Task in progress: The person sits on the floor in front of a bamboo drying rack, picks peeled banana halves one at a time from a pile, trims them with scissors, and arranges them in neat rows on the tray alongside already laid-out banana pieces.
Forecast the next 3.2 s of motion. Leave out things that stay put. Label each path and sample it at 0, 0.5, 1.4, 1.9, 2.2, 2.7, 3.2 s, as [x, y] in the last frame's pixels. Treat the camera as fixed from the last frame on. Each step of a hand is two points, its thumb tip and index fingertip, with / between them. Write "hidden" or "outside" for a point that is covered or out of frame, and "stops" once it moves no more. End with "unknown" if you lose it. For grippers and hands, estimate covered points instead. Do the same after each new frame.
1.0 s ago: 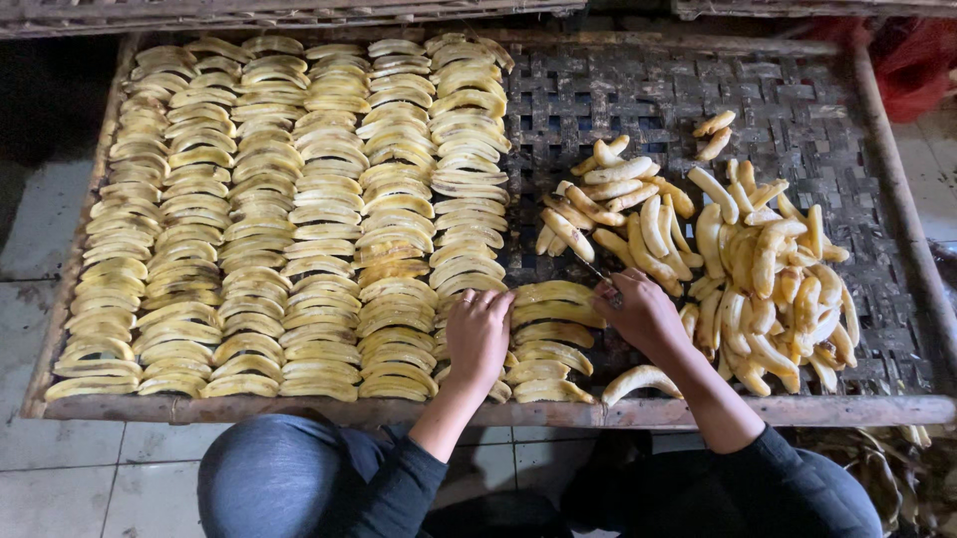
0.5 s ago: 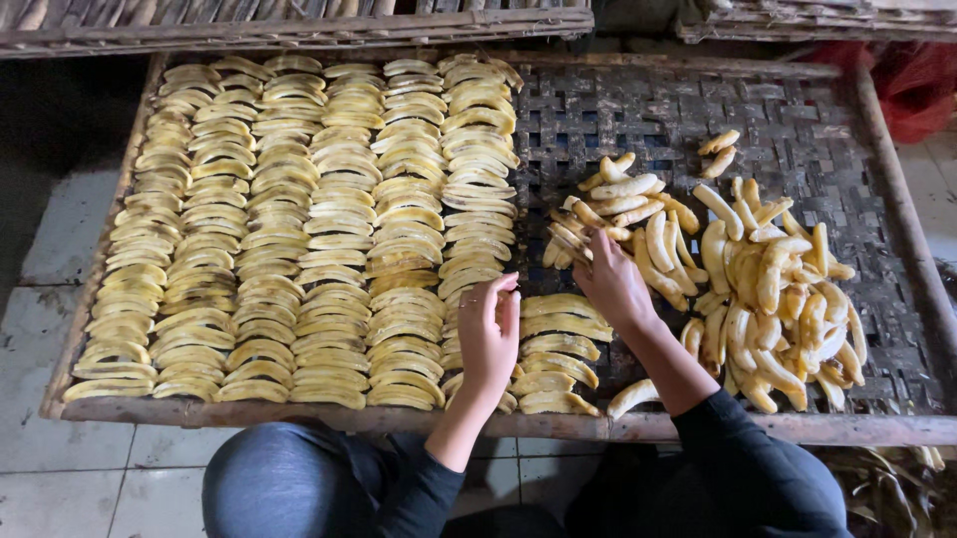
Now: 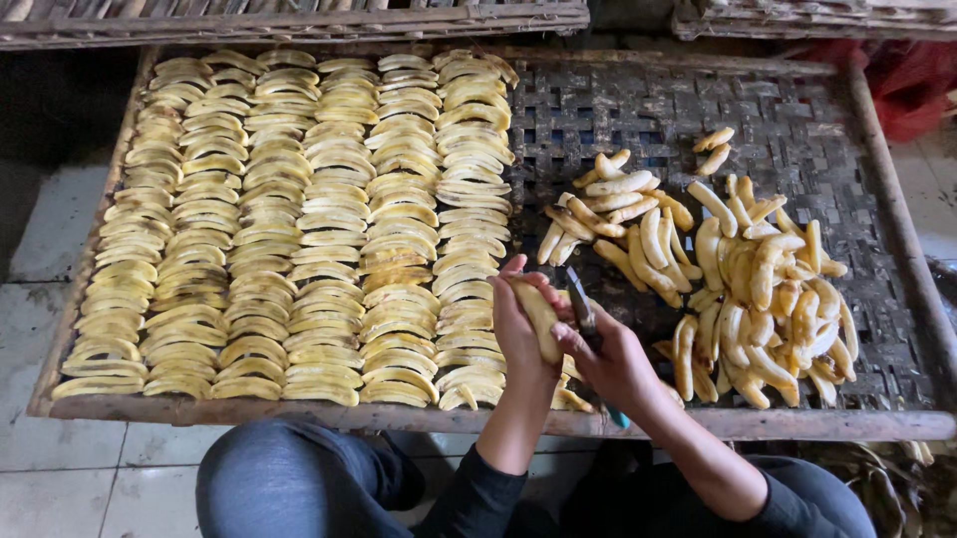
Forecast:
small knife with teal handle: [585, 314] [574, 373] [583, 366] [599, 331] [576, 350] [578, 259] [578, 267]
peeled banana: [537, 318] [518, 316] [551, 355] [556, 356] [540, 369] [448, 338] [469, 347]
left hand: [489, 278]/[520, 256] [463, 277]/[499, 260] [519, 295]/[536, 300] [530, 309]/[566, 296] [519, 307]/[575, 314] [424, 301]/[440, 287] [443, 306]/[453, 301]
right hand: [559, 334]/[559, 325] [582, 391]/[566, 340] [583, 379]/[572, 337] [590, 334]/[593, 291] [574, 377]/[553, 322] [561, 271]/[555, 264] [565, 268]/[569, 256]

